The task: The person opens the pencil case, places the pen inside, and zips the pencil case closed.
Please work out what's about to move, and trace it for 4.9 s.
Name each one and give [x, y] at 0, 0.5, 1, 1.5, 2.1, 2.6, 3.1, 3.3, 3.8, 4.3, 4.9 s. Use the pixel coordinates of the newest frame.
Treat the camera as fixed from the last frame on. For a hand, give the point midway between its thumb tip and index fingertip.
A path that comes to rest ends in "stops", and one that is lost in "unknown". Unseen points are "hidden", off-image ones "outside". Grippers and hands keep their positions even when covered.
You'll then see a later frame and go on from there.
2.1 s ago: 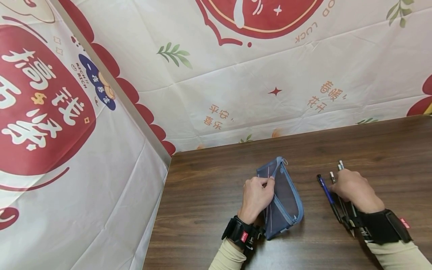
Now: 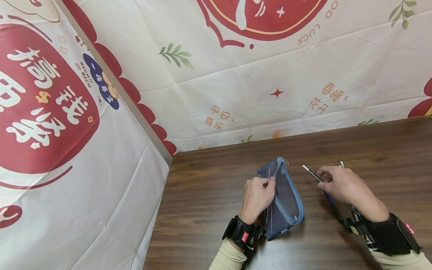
black pencil with white eraser: [329, 187] [325, 186] [321, 187] [317, 192] [314, 198] [311, 197] [306, 200] [303, 199] [301, 197] [294, 196] [290, 195]
right hand: [324, 182] [320, 181] [316, 182] [313, 185] [308, 185] [307, 183] [302, 185] [301, 185] [300, 182] [294, 182] [291, 183]

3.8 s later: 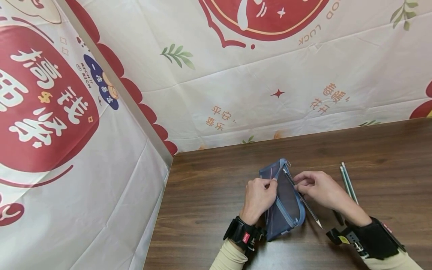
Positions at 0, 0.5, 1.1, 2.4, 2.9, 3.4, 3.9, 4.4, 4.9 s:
black pencil with white eraser: [302, 198] [295, 196] [291, 196] hidden hidden hidden hidden hidden hidden
right hand: [301, 183] [295, 183] [292, 183] [290, 183] [297, 180] [306, 178] [315, 173] [328, 173] [340, 172]

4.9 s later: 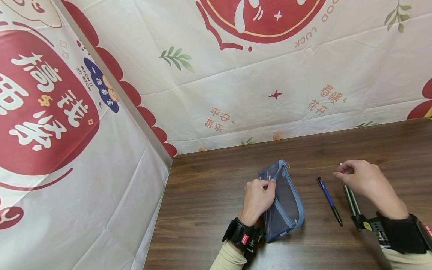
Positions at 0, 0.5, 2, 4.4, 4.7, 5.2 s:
right hand: [343, 174] [350, 177] [365, 185] [360, 187] [356, 187] [355, 188]

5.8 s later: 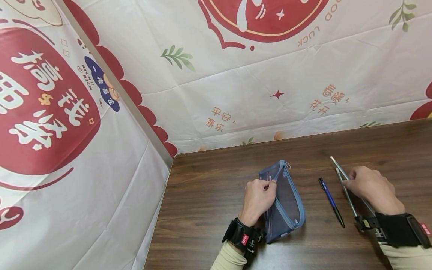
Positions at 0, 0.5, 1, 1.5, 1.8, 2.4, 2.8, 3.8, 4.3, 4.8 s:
teal pencil with white eraser: [353, 186] [346, 182] [341, 184] [339, 185] [338, 185] [335, 185] [333, 186] [328, 186] [325, 187] [320, 189]
right hand: [355, 186] [347, 180] [341, 180] [338, 180] [338, 180] [336, 182] [333, 182] unknown

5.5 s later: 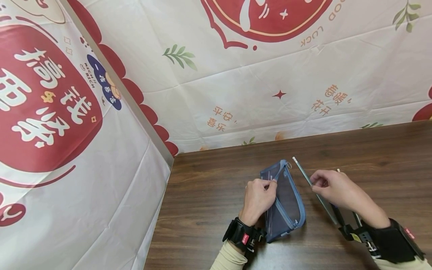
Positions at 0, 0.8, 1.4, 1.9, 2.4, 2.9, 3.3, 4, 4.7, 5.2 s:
teal pencil with white eraser: [315, 191] [309, 196] [308, 200] [306, 203] [306, 205] [302, 204] [297, 204] [295, 203] [294, 200] [292, 198]
right hand: [318, 186] [313, 190] [311, 195] [308, 197] [308, 198] [305, 196] [300, 195] [298, 194] [295, 195] [299, 196]

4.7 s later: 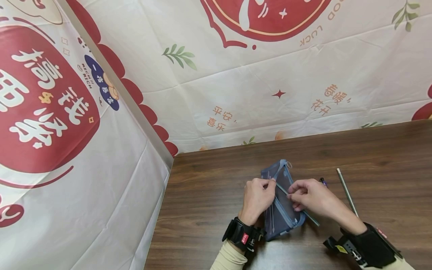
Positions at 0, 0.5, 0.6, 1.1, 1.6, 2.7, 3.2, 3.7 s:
right hand: [295, 195] [299, 196] [302, 195] [307, 206] [307, 206] [291, 205] [297, 200] [310, 192]

